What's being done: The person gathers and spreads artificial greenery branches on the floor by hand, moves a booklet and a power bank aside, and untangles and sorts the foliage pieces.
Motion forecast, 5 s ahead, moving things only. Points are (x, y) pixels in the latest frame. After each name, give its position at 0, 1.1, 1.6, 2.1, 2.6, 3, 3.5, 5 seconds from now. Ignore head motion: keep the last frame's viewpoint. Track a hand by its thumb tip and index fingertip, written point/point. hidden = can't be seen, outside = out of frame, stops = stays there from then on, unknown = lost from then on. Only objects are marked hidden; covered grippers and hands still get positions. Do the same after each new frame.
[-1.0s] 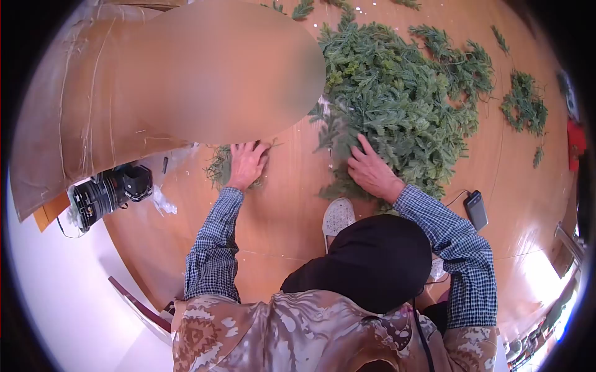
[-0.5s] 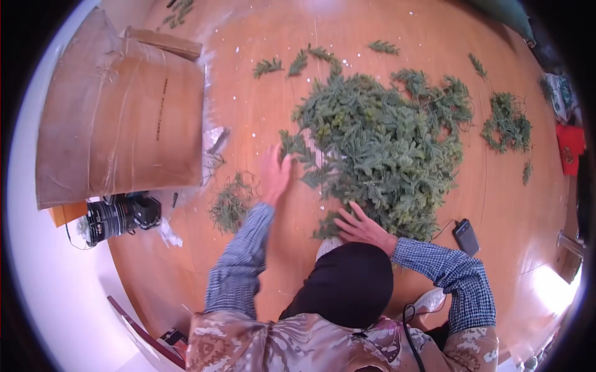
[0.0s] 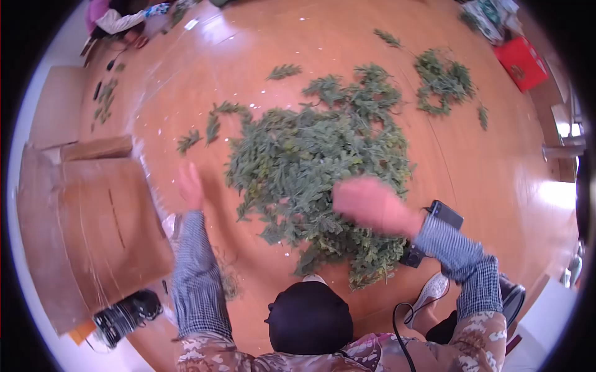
large pile of artificial greenery: (317, 181) (343, 191) (341, 204) (323, 221) (340, 235) stops
tangled clump of green sprigs: (371, 91) (378, 88) (390, 114) (401, 122) stops
small tangle of green sprigs: (326, 90) (326, 90) (332, 108) (327, 139) (316, 143) (330, 136) (382, 171) (407, 182)
thin green stem: hidden hidden hidden hidden hidden hidden (280, 186) (330, 204)
left hand: (193, 165)/(187, 164) (345, 173)/(347, 157) (338, 127)/(332, 113) (318, 158)/(305, 143) (313, 158)/(313, 148) (262, 156)/(267, 147) (270, 166)/(283, 158) (302, 177)/(307, 185)
right hand: (353, 208)/(345, 199) (376, 120)/(376, 115) (445, 129)/(445, 126) (352, 236)/(351, 212) (352, 147)/(347, 127) (364, 139)/(359, 143) (411, 149)/(412, 143) (339, 221)/(346, 209)

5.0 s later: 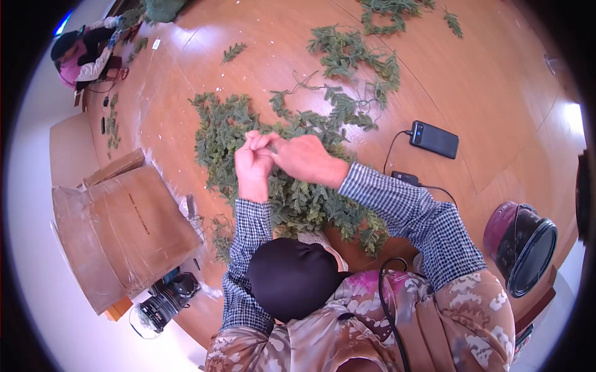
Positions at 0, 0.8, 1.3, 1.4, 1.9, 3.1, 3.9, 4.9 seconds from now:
small tangle of green sprigs: (343, 105) (308, 108) (313, 119) (313, 121) (317, 133) (317, 133) (350, 108) (339, 110)
thin green stem: (267, 147) (219, 124) (259, 110) (255, 113) hidden hidden hidden hidden
left hand: (240, 132)/(243, 137) (221, 113)/(232, 104) (251, 103)/(270, 98) (247, 110)/(262, 102) (177, 193)/(182, 195) (209, 227)/(201, 224) (258, 143)/(253, 124) (327, 77)/(342, 78)
right hand: (277, 160)/(285, 148) (291, 90)/(290, 87) (278, 113)/(286, 99) (271, 124)/(272, 109) (265, 188)/(265, 176) (374, 75)/(371, 67) (364, 90)/(372, 94) (315, 66)/(320, 60)

